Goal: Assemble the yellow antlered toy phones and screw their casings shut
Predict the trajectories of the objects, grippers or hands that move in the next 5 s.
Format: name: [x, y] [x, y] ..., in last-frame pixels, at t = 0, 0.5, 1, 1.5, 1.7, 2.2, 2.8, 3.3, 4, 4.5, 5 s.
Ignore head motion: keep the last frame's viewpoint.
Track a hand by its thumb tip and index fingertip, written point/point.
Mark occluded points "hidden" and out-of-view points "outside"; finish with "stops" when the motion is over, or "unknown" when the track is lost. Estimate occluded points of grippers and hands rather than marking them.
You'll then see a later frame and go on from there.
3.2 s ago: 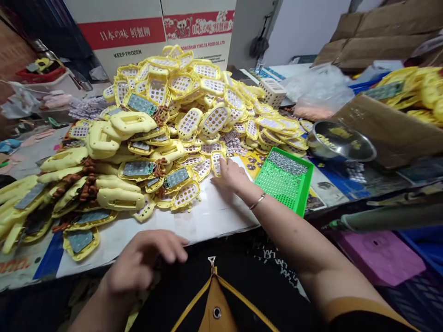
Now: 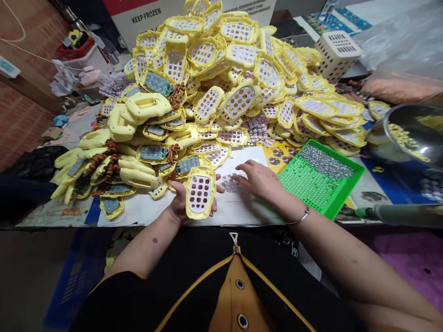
yellow phone front shell: [199, 194] [197, 187] [210, 190] [203, 180] [202, 178] [216, 179] [215, 180] [214, 183] [200, 178] [196, 177] [203, 181]
pale lilac keypad: [228, 183] [228, 183] [234, 178] [235, 171] [235, 172] [221, 173] [216, 176] [215, 178] [200, 174] [196, 173] [203, 178]
left hand: [174, 183]/[218, 178] [174, 170]/[216, 169] [193, 195]/[223, 174] [182, 176]/[216, 161] [183, 173]/[213, 157] [208, 180]/[226, 164] [201, 179]/[229, 166] [198, 180]/[224, 165] [180, 174]/[210, 165] [172, 164]/[202, 158] [186, 176]/[217, 170]
right hand: [234, 173]/[234, 171] [239, 172]/[234, 166] [245, 171]/[238, 172] [240, 175]/[238, 181] [241, 175]/[239, 181] [222, 187]/[216, 181] [212, 211]/[210, 184] [212, 217]/[209, 184] [229, 168]/[226, 168] [233, 162]/[234, 169] [216, 203]/[211, 202]

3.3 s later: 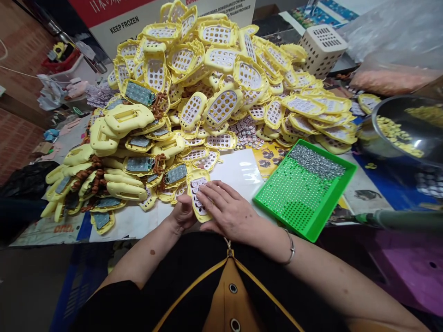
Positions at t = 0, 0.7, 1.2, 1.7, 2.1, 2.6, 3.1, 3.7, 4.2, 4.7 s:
yellow phone front shell: [200, 196] [185, 191] [183, 190] [189, 194] [205, 184] [254, 159] [259, 164] stops
yellow phone front shell: [208, 160] [208, 160] [208, 160] [208, 160] [208, 160] [208, 160] [208, 160] [208, 160] [206, 167] [204, 172]
pale lilac keypad: [199, 192] [184, 189] [181, 187] [187, 193] [204, 182] [253, 159] [259, 164] stops
pale lilac keypad: hidden hidden hidden hidden hidden hidden hidden hidden [228, 146] [219, 205]
left hand: [179, 197]/[211, 175] [161, 192]/[197, 176] [155, 180]/[190, 168] [168, 193]/[205, 181] [188, 177]/[214, 172] [236, 180]/[238, 171] [219, 154]/[220, 154] [213, 176]/[214, 159] [207, 181]/[206, 166] [203, 208]/[204, 196]
right hand: [198, 233]/[195, 197] [216, 179]/[214, 177] [221, 171]/[223, 178] [202, 218]/[198, 216] [220, 195]/[214, 193] [250, 150]/[253, 153] [252, 138]/[250, 141] [235, 142]/[234, 144] [227, 144]/[225, 148] [220, 200]/[223, 202]

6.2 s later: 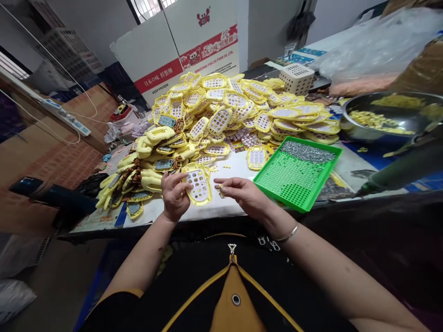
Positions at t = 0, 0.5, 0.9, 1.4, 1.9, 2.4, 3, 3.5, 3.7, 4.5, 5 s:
yellow phone front shell: [198, 184] [198, 189] [188, 185] [192, 189] [187, 189] [193, 191] [191, 191] [185, 186] [186, 184] [198, 195] [198, 191]
pale lilac keypad: [222, 190] [222, 190] [222, 190] [222, 190] [222, 190] [222, 190] [222, 190] [222, 190] [219, 190] [197, 194] [198, 190]
left hand: [186, 186]/[191, 189] [187, 185]/[204, 182] [171, 177]/[197, 176] [179, 178]/[200, 181] [174, 182]/[193, 178] [180, 189]/[200, 181] [175, 188]/[198, 177] [171, 185]/[191, 173] [172, 184]/[192, 172] [187, 192]/[209, 187] [185, 187]/[210, 184]
right hand: [218, 190]/[219, 190] [203, 202]/[206, 202] [223, 187]/[227, 187] [233, 184]/[232, 188] [233, 188]/[229, 189] [205, 202]/[199, 203] [216, 194]/[204, 187] [226, 173]/[226, 173] [224, 193]/[219, 189] [210, 202]/[198, 198] [208, 209]/[202, 201]

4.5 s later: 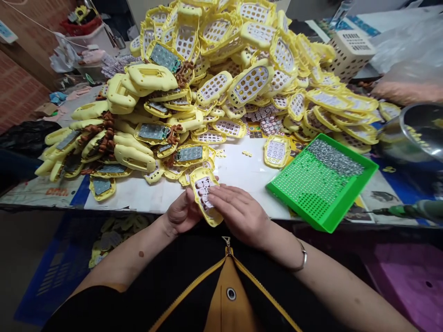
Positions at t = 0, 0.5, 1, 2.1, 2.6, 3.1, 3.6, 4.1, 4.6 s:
yellow phone front shell: [207, 196] [208, 188] [278, 143] stops
yellow phone front shell: hidden hidden [199, 164] [232, 180] [189, 168] [193, 172] [201, 177] [200, 180] [191, 177]
pale lilac keypad: [204, 192] [206, 186] [279, 143] stops
small yellow button strip: [246, 154] [246, 154] [246, 154] [246, 154] [237, 164] [226, 175] [212, 189] hidden hidden
left hand: [191, 188]/[217, 181] [189, 181]/[221, 178] [196, 174]/[222, 174] [228, 196]/[232, 164] [173, 163]/[197, 148] [179, 172]/[198, 151] [192, 181]/[206, 162] [192, 186]/[211, 173] [177, 179]/[200, 158]
right hand: [222, 207]/[206, 199] [217, 216]/[207, 202] [270, 155]/[278, 162] [240, 167]/[243, 183] [244, 158]/[242, 164] unknown

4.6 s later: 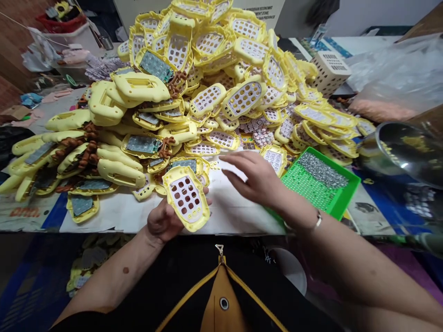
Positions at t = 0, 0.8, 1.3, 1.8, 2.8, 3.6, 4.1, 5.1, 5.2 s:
yellow phone front shell: [186, 197] [188, 195] [190, 199] [188, 204] [202, 208] [273, 159] stops
yellow phone shell with keypad: hidden hidden hidden hidden hidden hidden [299, 109] [184, 196] [186, 198]
pale lilac keypad: hidden hidden [239, 167] [220, 195] [200, 204] [273, 158] stops
left hand: [171, 207]/[195, 176] [173, 198]/[192, 173] [178, 208]/[195, 176] [180, 221]/[195, 183] [199, 217]/[208, 199] [206, 195]/[218, 184] [214, 194]/[220, 182] [168, 182]/[198, 176] [171, 181]/[200, 179]
right hand: [224, 175]/[215, 165] [256, 138]/[258, 137] [246, 160]/[242, 165] [232, 207]/[221, 199] [207, 242]/[199, 215] [285, 139]/[284, 145] [302, 126]/[297, 134] [219, 169]/[219, 169] [225, 172]/[225, 174]

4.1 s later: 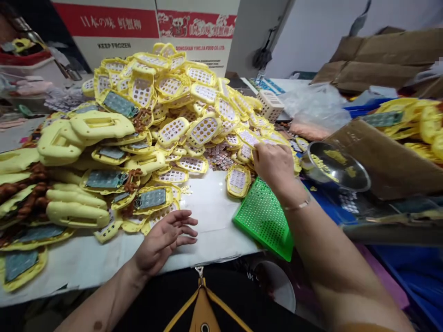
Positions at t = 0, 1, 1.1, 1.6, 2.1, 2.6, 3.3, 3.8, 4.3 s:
yellow phone shell with keypad: [249, 140] [149, 238] [152, 239] [159, 243] [197, 247] [238, 175] [245, 176] stops
bunch of yellow phone shells: hidden hidden hidden hidden hidden hidden [263, 142] [269, 135] [258, 136]
left hand: [180, 230]/[188, 214] [127, 228]/[166, 212] [131, 225]/[168, 214] [147, 255]/[165, 208] [194, 246]/[201, 238] [235, 190]/[222, 177] [234, 164]/[222, 159] [265, 137]/[261, 137] [262, 140]/[259, 132]
right hand: [252, 154]/[251, 160] [191, 196]/[191, 196] [196, 199]/[197, 201] [207, 219]/[205, 214] [198, 274]/[192, 248] [239, 189]/[234, 182] [266, 150]/[267, 134] [266, 145]/[268, 133] [278, 130]/[272, 132]

